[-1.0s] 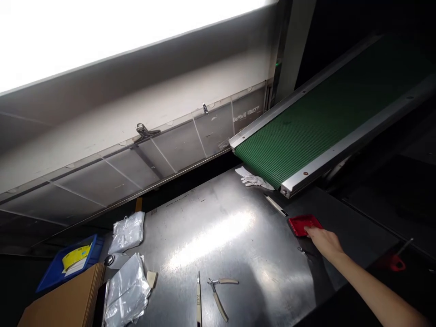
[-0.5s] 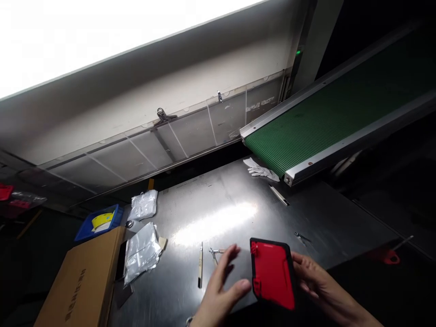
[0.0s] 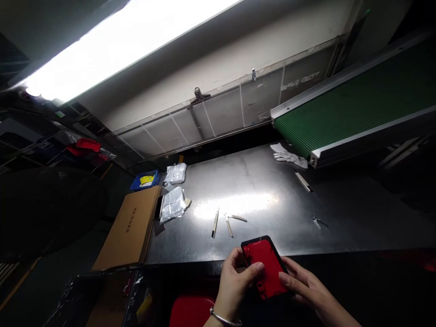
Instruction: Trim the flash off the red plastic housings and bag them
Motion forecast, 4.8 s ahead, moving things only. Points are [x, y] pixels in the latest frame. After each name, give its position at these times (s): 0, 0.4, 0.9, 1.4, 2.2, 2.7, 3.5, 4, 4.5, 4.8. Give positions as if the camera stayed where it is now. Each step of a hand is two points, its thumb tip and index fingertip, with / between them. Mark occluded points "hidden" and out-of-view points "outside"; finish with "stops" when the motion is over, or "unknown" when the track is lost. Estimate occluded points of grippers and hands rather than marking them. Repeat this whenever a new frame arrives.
red and black plastic housing: [265, 267] [258, 274] [198, 244] [185, 232] [180, 243] stops
beige-handled flush cutters: [231, 221] [231, 221] [231, 221] [231, 220] [195, 263] [184, 258] stops
left hand: [264, 263]/[256, 254] [251, 266]/[248, 262] [191, 232]/[198, 234] [178, 231]/[184, 233] [176, 247]/[180, 243] stops
right hand: [279, 268]/[265, 256] [269, 274]/[259, 266] [199, 249]/[204, 238] [226, 224]/[238, 216] [191, 268]/[194, 255] [179, 261]/[186, 253] [177, 254]/[186, 253] [185, 258]/[186, 260] [183, 253]/[188, 255] [187, 254]/[187, 256]

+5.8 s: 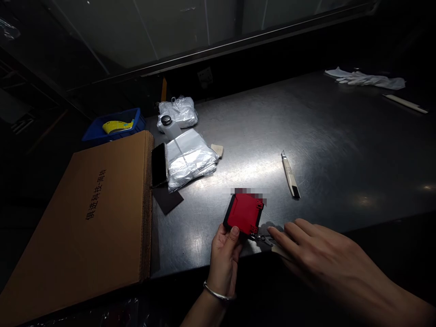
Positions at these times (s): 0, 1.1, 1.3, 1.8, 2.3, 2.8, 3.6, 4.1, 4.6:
beige-handled flush cutters: [270, 242] [274, 242] [288, 230] [272, 242] [266, 241] [268, 240] [266, 240] [275, 243] [268, 240]
right hand: [290, 240]/[277, 236] [292, 245]/[275, 230] [304, 242]/[288, 222] [293, 241]/[275, 234] [298, 243]/[279, 238] [297, 238]/[276, 236] [291, 240]/[276, 236] [295, 241]/[277, 234] [301, 238]/[277, 234]

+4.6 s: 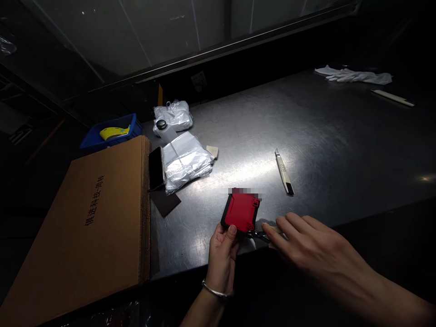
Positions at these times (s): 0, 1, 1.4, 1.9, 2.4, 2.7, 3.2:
beige-handled flush cutters: [263, 236] [261, 236] [260, 236] [258, 235] [259, 236] [262, 237] [299, 191]
right hand: [293, 233]/[272, 230] [287, 237]/[276, 236] [282, 235]/[273, 232] [286, 233]/[275, 232] [282, 232]/[273, 236] [281, 231]/[269, 231] [299, 192]/[297, 184]

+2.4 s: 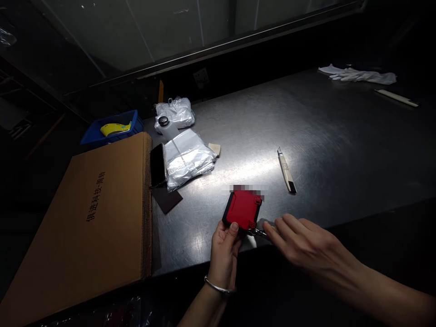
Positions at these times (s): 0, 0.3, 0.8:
beige-handled flush cutters: [262, 233] [264, 234] [302, 189]
right hand: [285, 229]/[276, 234] [284, 229]/[272, 229] [303, 191]/[300, 182]

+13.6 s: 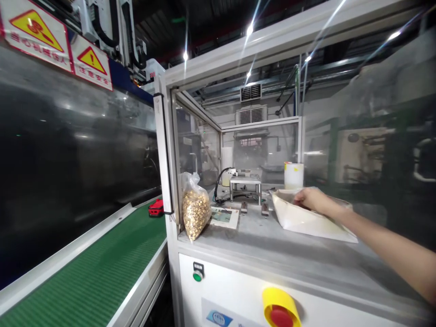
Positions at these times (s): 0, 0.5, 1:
small brass inserts: hidden [292, 196] [275, 219]
right hand: [285, 196]/[285, 195] [288, 192]/[287, 193] [274, 218]/[270, 220]

